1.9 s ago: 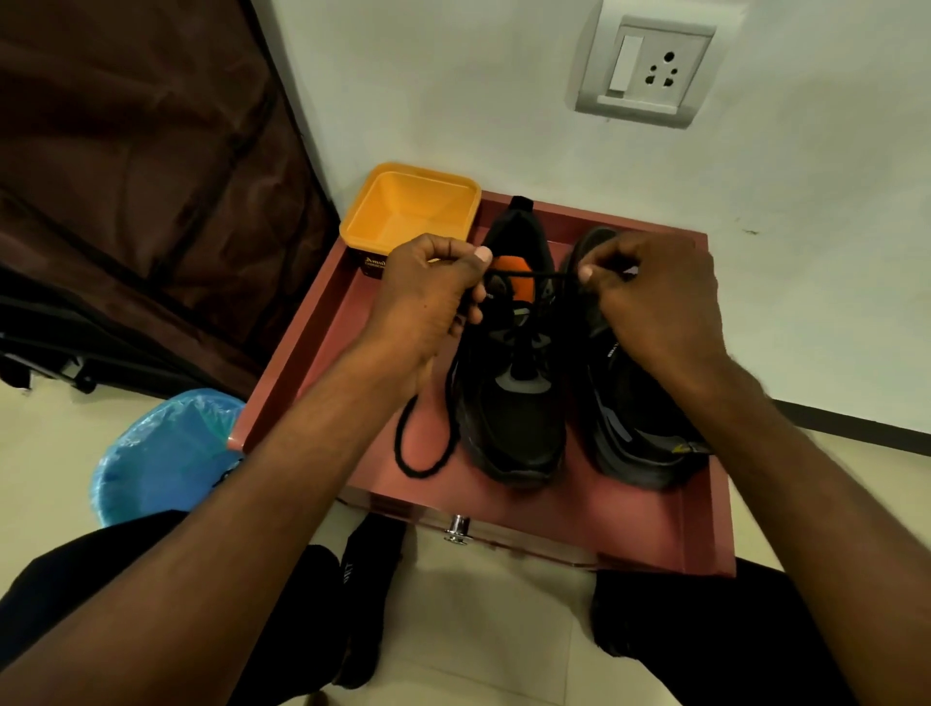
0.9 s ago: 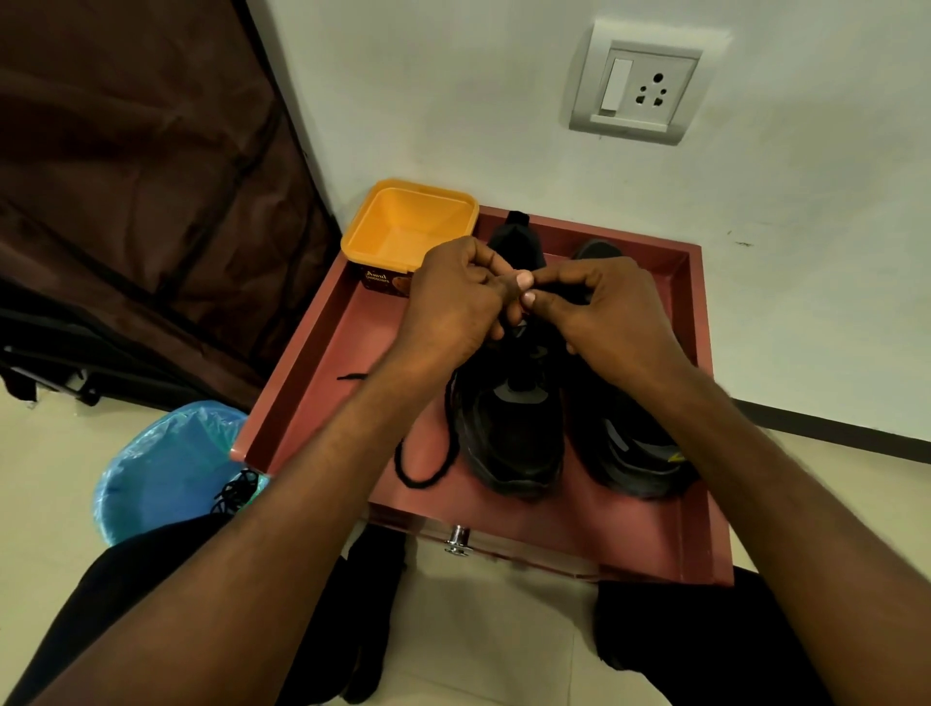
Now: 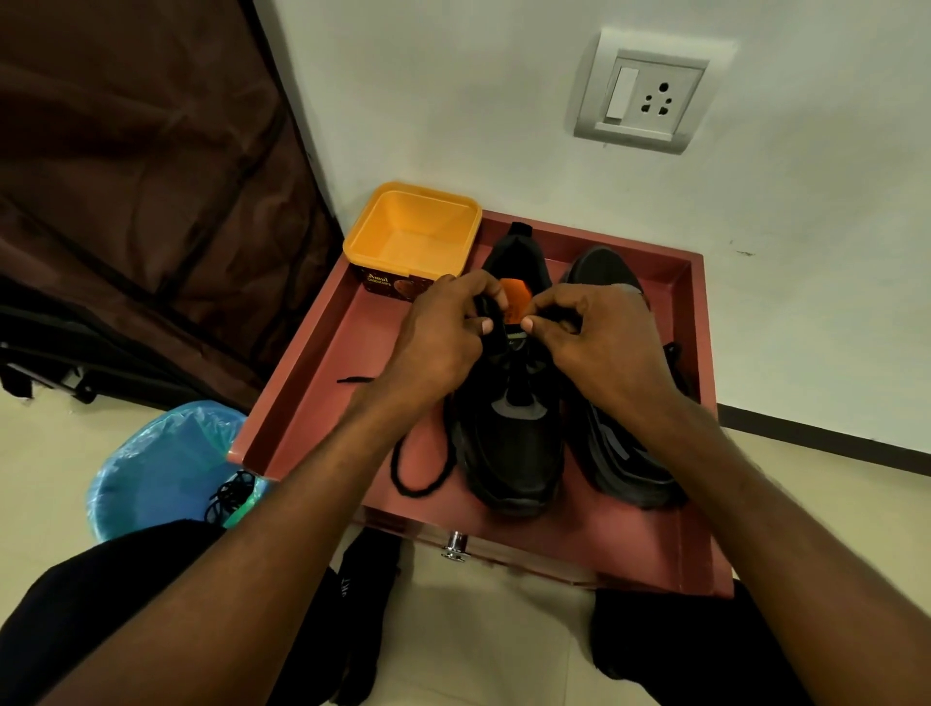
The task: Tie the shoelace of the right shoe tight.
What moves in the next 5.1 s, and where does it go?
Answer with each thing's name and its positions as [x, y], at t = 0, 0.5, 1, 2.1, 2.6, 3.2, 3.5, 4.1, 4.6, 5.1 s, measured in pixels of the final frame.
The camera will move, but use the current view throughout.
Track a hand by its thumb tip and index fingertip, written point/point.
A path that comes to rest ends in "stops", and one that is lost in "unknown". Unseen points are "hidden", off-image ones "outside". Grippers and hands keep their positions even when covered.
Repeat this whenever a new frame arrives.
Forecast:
black shoelace: [521, 329] [512, 337] [512, 327] [508, 344] [482, 307] [489, 309] [463, 294] [464, 296] [447, 331] [450, 356]
left hand: [481, 324]/[503, 308] [487, 332]/[501, 318] [486, 334]/[508, 316] [499, 339]/[502, 340] [477, 275]/[461, 272] [488, 294]/[478, 307] [465, 248]/[460, 265] [464, 272]/[458, 287] [422, 312]/[432, 302] [442, 298]/[433, 275]
right hand: [525, 315]/[523, 315] [522, 324]/[514, 326] [525, 315]/[514, 306] [513, 341]/[504, 330] [495, 373]/[524, 305] [493, 371]/[526, 298] [495, 369]/[532, 302] [493, 371]/[530, 306] [459, 359]/[492, 371] [510, 371]/[504, 330]

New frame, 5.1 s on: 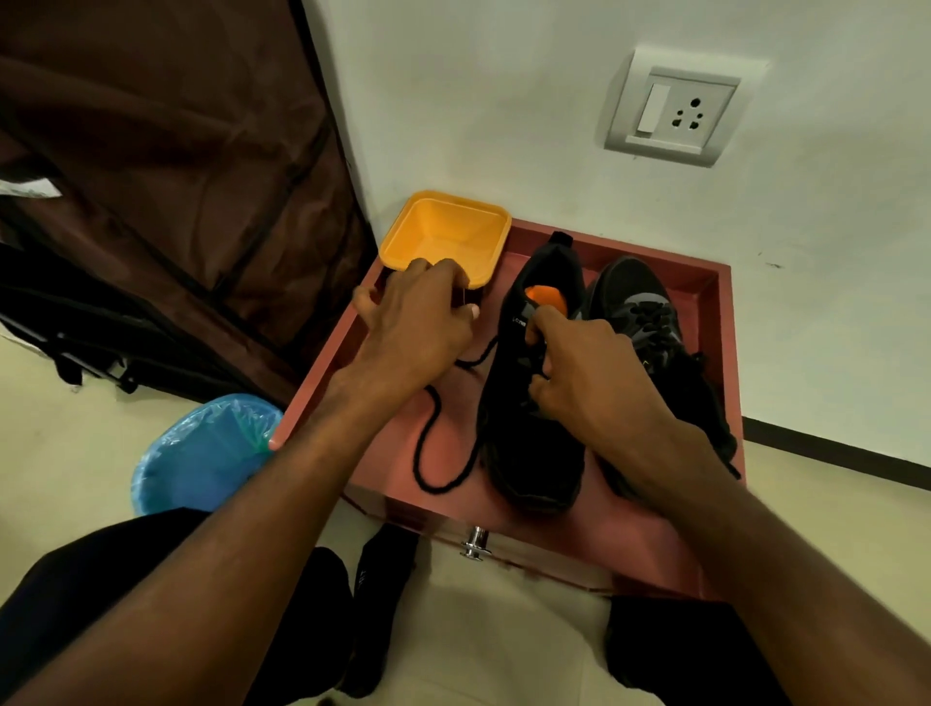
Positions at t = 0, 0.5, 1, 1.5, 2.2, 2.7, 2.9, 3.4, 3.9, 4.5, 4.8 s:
black shoelace: [477, 358] [591, 297] [576, 317] [559, 314] [560, 324] [571, 325] [570, 327] [571, 334] [565, 343] [562, 337] [645, 300]
left hand: [471, 303]/[463, 280] [555, 306]/[556, 325] [572, 316]/[567, 327] [536, 323]/[534, 323] [541, 314]/[553, 311] [554, 330]/[556, 331] [555, 328]/[566, 317] [542, 327]/[545, 330] [532, 330]/[548, 320] [503, 318]/[533, 323] [496, 326]/[532, 328]
right hand: [535, 374]/[531, 334] [661, 265]/[654, 249] [584, 300]/[589, 306] [584, 300]/[574, 294] [593, 343]/[557, 309] [595, 347]/[570, 315] [590, 348]/[567, 311] [576, 354]/[564, 303] [572, 336]/[566, 339] [567, 339]/[566, 326] [703, 276]/[710, 234]

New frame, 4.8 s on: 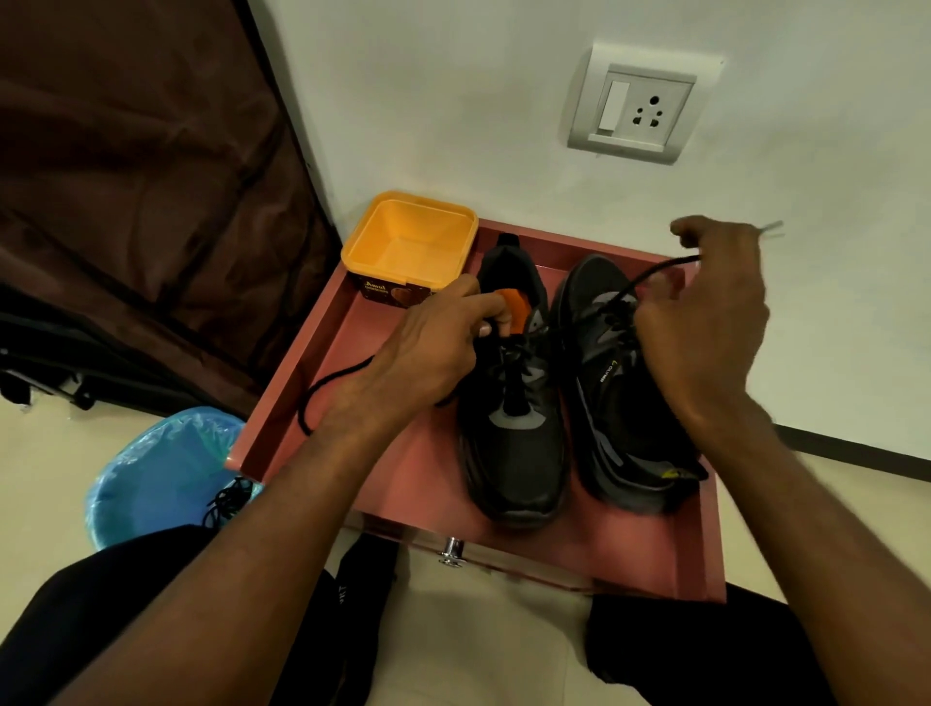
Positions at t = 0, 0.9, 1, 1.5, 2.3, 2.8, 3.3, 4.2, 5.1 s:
black sneaker with orange lining: [512, 390] [515, 397] [515, 397] [517, 396] [517, 396] [522, 397] [522, 397] [522, 397] [523, 406]
black shoelace: [611, 300] [533, 353] [545, 346] [546, 353] [525, 349] [545, 307] [495, 314] [516, 307] [513, 338]
left hand: [463, 329]/[500, 331] [477, 336]/[520, 322] [476, 337]/[517, 329] [493, 335]/[516, 302] [499, 310]/[486, 291] [519, 269]/[554, 283] [477, 290]/[476, 294] [498, 292]/[498, 292] [488, 330]/[505, 329]
right hand: [666, 274]/[672, 232] [539, 344]/[543, 315] [551, 337]/[546, 331] [550, 348]/[549, 327] [531, 341]/[526, 340] [569, 264]/[561, 259] [622, 299]/[619, 269] [521, 313]/[521, 282] [517, 332]/[513, 332]

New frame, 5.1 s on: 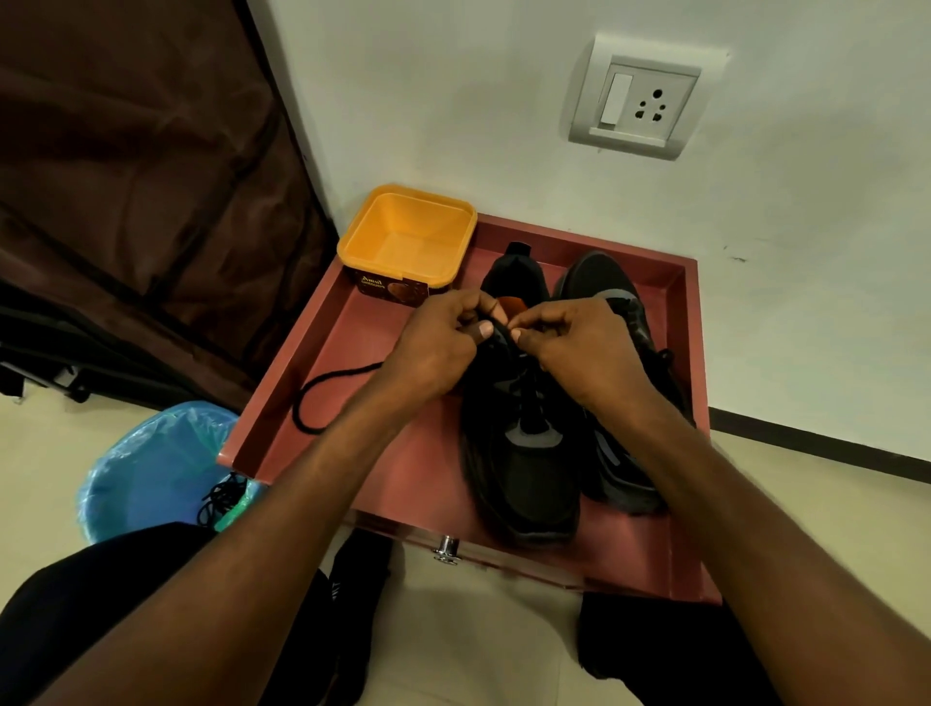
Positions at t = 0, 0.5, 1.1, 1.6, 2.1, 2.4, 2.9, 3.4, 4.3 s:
black shoelace: [511, 335] [510, 336] [527, 304] [519, 320] [513, 334] [510, 334] [510, 335] [511, 340] [490, 341]
left hand: [486, 327]/[502, 326] [483, 330]/[502, 328] [482, 330]/[500, 327] [488, 328]/[504, 323] [486, 328]/[504, 323] [486, 329]/[503, 323] [485, 328]/[503, 322] [494, 346]/[489, 330] [490, 344]/[484, 344]
right hand: [515, 329]/[511, 329] [514, 330]/[509, 332] [553, 303]/[525, 284] [529, 315]/[515, 303] [522, 331]/[506, 325] [515, 333]/[503, 322] [517, 330]/[509, 337] [515, 327]/[506, 330] [480, 364]/[522, 316]

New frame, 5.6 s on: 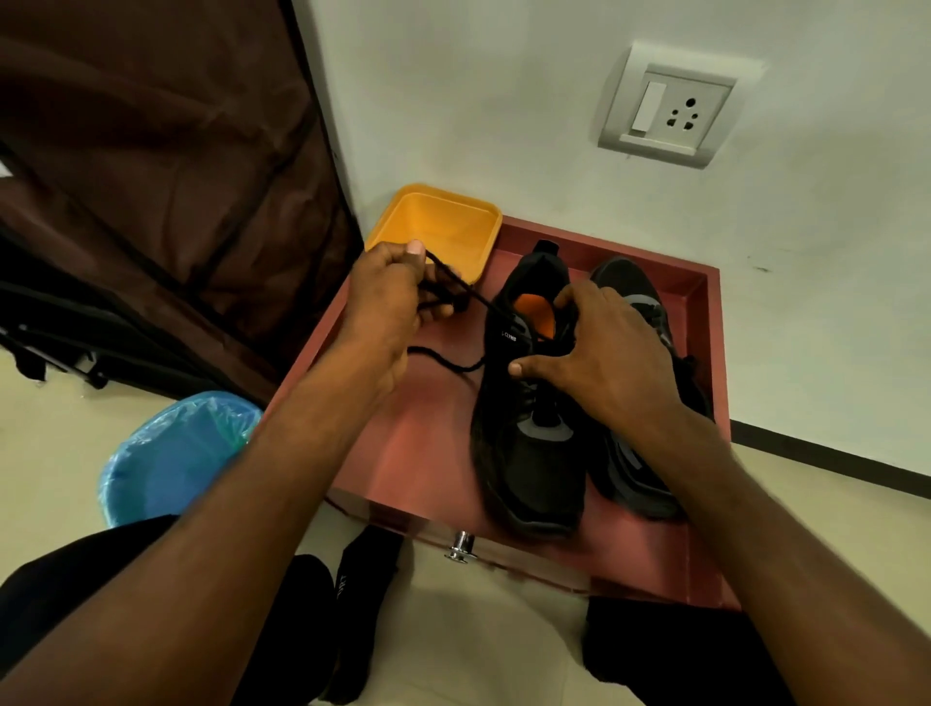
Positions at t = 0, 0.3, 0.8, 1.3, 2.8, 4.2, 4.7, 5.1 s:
black shoelace: [468, 291] [470, 308] [469, 364] [635, 284] [554, 323] [564, 354] [604, 336] [562, 347]
left hand: [415, 245]/[432, 262] [412, 284]/[413, 281] [503, 282]/[499, 258] [572, 309]/[563, 331] [538, 315]/[544, 319] [530, 332]/[547, 331] [504, 315]/[528, 327] [502, 320]/[533, 325]
right hand: [507, 362]/[553, 306] [486, 362]/[512, 367] [544, 374]/[574, 361] [700, 258]/[680, 246] [588, 361]/[547, 311] [567, 357]/[574, 337] [679, 279]/[672, 290] [568, 342]/[566, 337]

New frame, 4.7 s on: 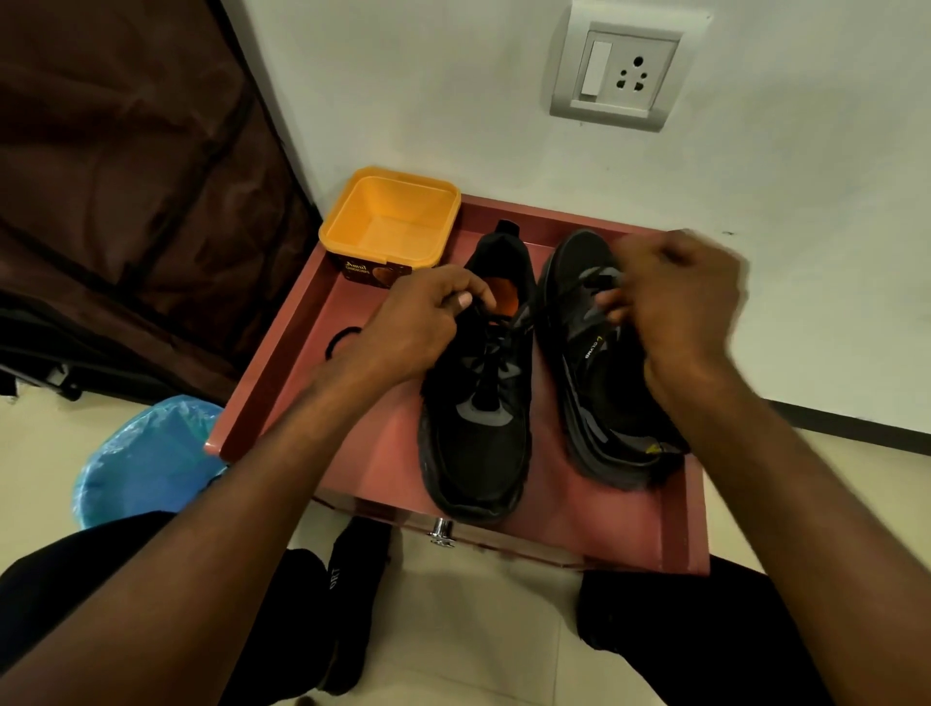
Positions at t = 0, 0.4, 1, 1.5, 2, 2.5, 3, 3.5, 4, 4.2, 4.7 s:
black sneaker with orange lining: [479, 381] [480, 383] [485, 382] [504, 389] [505, 390] [495, 446] [491, 407] [423, 383] [485, 355] [476, 392] [458, 397]
black shoelace: [560, 309] [520, 324] [572, 293] [548, 317] [530, 319] [502, 348] [498, 387] [498, 387] [498, 387] [484, 351] [461, 352]
left hand: [462, 295]/[488, 305] [460, 300]/[492, 303] [439, 307]/[487, 303] [476, 333]/[499, 311] [516, 344]/[501, 312] [474, 377]/[450, 380] [484, 356]/[470, 350] [346, 345]/[342, 354] [443, 353]/[469, 362] [461, 366]/[481, 356] [424, 358]/[439, 349]
right hand: [631, 245]/[624, 256] [526, 318]/[525, 313] [642, 263]/[627, 251] [574, 300]/[562, 290] [552, 319]/[537, 300] [527, 349]/[518, 343] [489, 395]/[512, 351] [500, 284]/[515, 275] [478, 379]/[496, 371] [506, 363]/[498, 334] [486, 348]/[486, 347]

